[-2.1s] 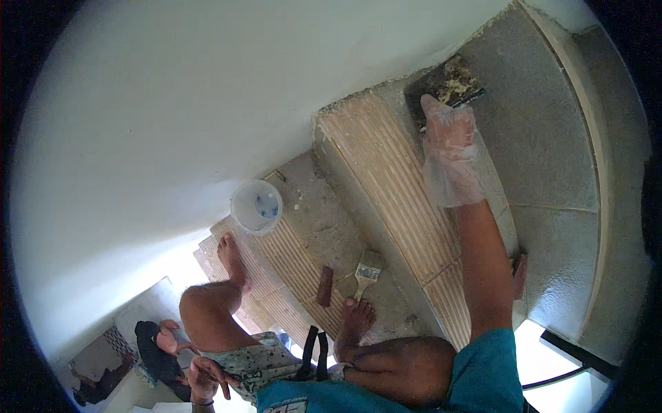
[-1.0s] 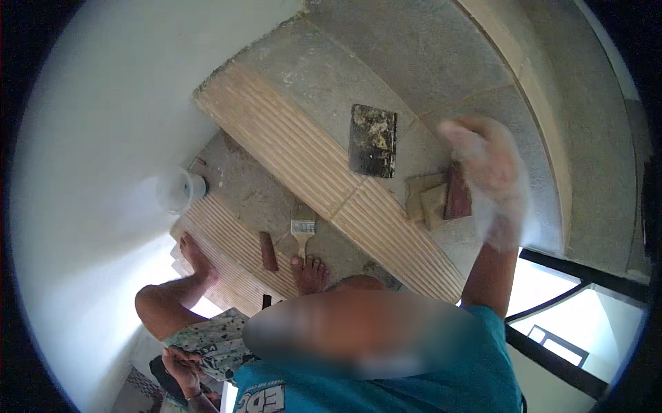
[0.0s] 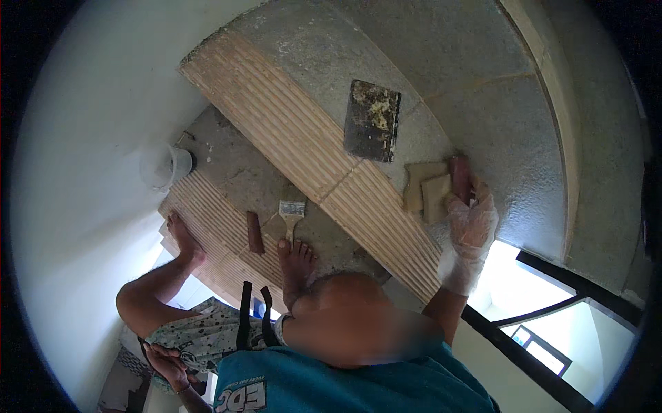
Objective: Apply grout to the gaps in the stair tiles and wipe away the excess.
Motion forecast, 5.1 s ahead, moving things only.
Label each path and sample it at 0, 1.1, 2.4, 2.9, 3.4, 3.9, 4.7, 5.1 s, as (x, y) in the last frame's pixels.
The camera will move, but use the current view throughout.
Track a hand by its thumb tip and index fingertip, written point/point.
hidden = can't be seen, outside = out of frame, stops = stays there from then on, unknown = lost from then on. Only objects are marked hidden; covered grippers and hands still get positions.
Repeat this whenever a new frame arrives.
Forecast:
yellow sponge with red sandpaper: (439, 189) (437, 177) (294, 129) (292, 96) (249, 128) (239, 96) (234, 90) (217, 102)
left hand: (142, 347)/(160, 351) (145, 335)/(164, 340) (159, 314)/(170, 327) (235, 126)/(227, 115) (263, 112)/(259, 93) (269, 124)/(261, 113) (268, 117)/(240, 78) (265, 130)/(230, 87)
right hand: (454, 196)/(475, 178) (455, 178)/(475, 163) (336, 159)/(334, 110) (361, 107)/(360, 69) (310, 128)/(314, 101) (300, 98)/(313, 76) (283, 98)/(279, 71) (265, 99)/(267, 78)

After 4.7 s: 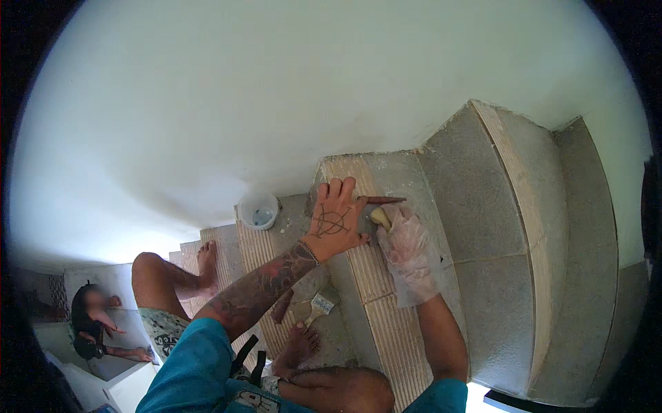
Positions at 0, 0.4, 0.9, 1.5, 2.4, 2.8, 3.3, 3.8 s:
yellow sponge with red sandpaper: (382, 214) (369, 213) (383, 180) (403, 183) (377, 206) (392, 218) (400, 249) (403, 252)
left hand: (365, 235)/(363, 201) (358, 242)/(354, 202) (152, 268)/(145, 262) (174, 307)/(175, 323) unknown
right hand: (379, 229)/(386, 211) (369, 224)/(376, 211) (392, 200)/(394, 189) (408, 205)/(404, 195) (384, 212)/(387, 206) (395, 226)/(399, 220) (399, 269)/(408, 256) (396, 275)/(406, 269)

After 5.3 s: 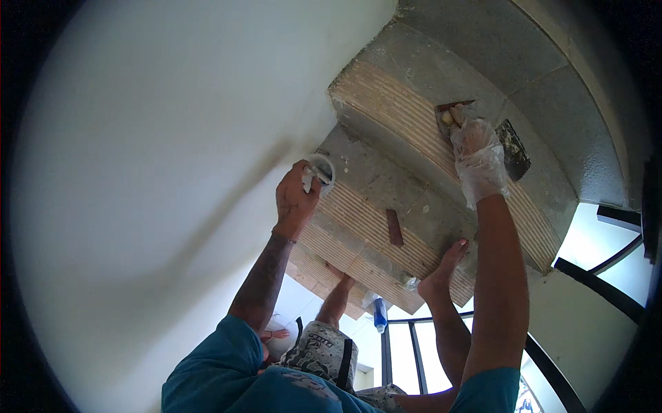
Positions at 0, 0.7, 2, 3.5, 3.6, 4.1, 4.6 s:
yellow sponge with red sandpaper: (450, 118) (443, 116) (409, 78) (417, 105) (424, 74) (413, 98) (396, 82)
paintbrush with pale handle: (312, 176) (407, 34) (307, 199) (306, 211) (312, 210) (314, 213) (310, 217)
left hand: (313, 179)/(307, 163) (411, 44)/(400, 26) (292, 246)/(269, 235) (283, 251)/(262, 242) (287, 253)/(266, 244) stops
right hand: (463, 142)/(466, 132) (451, 144)/(456, 119) (413, 82)/(406, 71) (424, 106)/(416, 87) (432, 97)/(426, 78) (419, 102)/(408, 87) (415, 88)/(410, 73)

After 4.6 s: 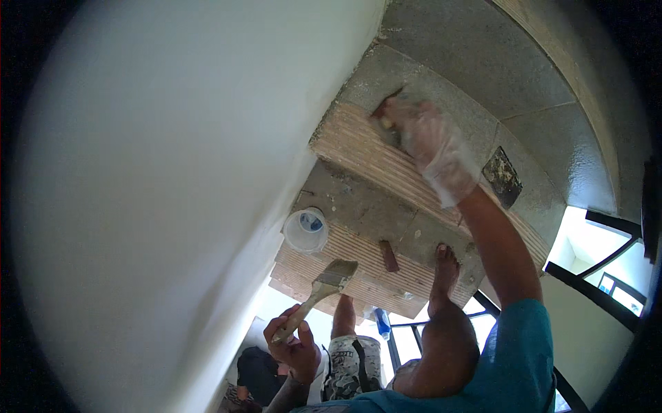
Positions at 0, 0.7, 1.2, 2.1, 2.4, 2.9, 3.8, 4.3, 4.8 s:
yellow sponge with red sandpaper: (389, 119) (411, 85) (418, 100) (438, 88) (369, 111) (365, 92) (401, 111) (461, 133) (423, 121)
paintbrush with pale handle: (321, 291) (327, 296) (315, 299) (328, 301) (341, 299) (315, 304) (300, 318) (310, 334) (302, 302)
left hand: (304, 323)/(282, 316) (307, 329)/(285, 321) (294, 331)/(274, 324) (305, 329)/(285, 323) (317, 325)/(299, 318) (294, 330)/(276, 324) (278, 341)/(264, 338) (283, 354)/(269, 352) (283, 328)/(265, 326)
right hand: (411, 124)/(404, 107) (421, 115)/(415, 106) (428, 117)/(423, 110) (443, 99)/(443, 95) (385, 103)/(383, 90) (382, 99)/(385, 87) (405, 131)/(409, 128) (452, 139)/(451, 137) (437, 138)/(440, 129)

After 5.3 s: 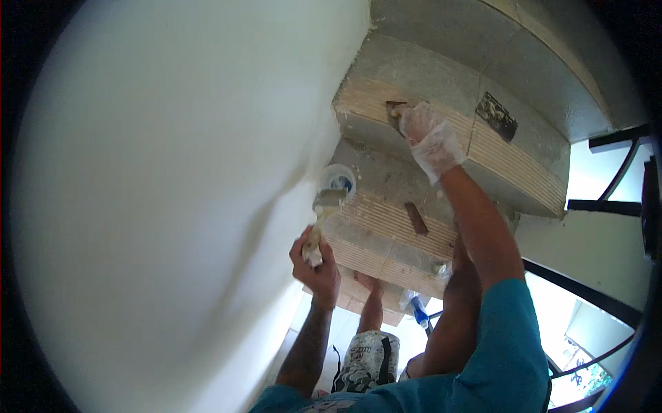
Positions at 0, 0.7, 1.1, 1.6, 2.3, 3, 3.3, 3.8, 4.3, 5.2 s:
yellow sponge with red sandpaper: (397, 114) (450, 142) (468, 159) (467, 156) (468, 158) (470, 159) (471, 157) (470, 168) (448, 167) (485, 156)
paintbrush with pale handle: (323, 214) (335, 198) (335, 195) (338, 209) (342, 260) (356, 244) stops
small clear plastic tub: (337, 183) (337, 183) (337, 183) (337, 201) (341, 258) (356, 241) stops
left hand: (322, 242)/(303, 235) (330, 206)/(321, 197) (327, 201)/(316, 195) (319, 211)/(325, 209) (342, 270)/(341, 273) (346, 248)/(345, 252) (337, 257)/(340, 259) (315, 294)/(314, 301) (303, 289)/(310, 293) (295, 285)/(300, 291)
right hand: (415, 125)/(411, 113) (461, 155)/(456, 141) (475, 171)/(474, 158) (473, 166)/(473, 156) (481, 174)/(478, 166) (475, 167)/(478, 160) (474, 163)/(478, 159) (470, 175)/(471, 173) (446, 176)/(443, 168) (498, 182)/(501, 186)

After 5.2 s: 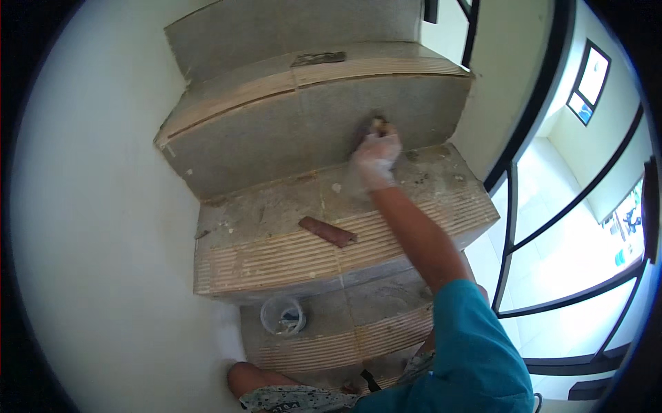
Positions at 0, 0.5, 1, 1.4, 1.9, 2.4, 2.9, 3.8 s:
yellow sponge with red sandpaper: (375, 127) (375, 116) (411, 84) (431, 79) (427, 99) (395, 96) (243, 125) (319, 128)
left hand: outside outside (254, 408)/outside outside (263, 404)/outside outside (275, 408)/outside (276, 412)/outside
right hand: (411, 138)/(417, 139) (379, 127)/(385, 126) (412, 96)/(412, 85) (436, 90)/(439, 80) (421, 106)/(424, 97) (393, 103)/(397, 91) (234, 142)/(230, 129) (309, 136)/(306, 135)

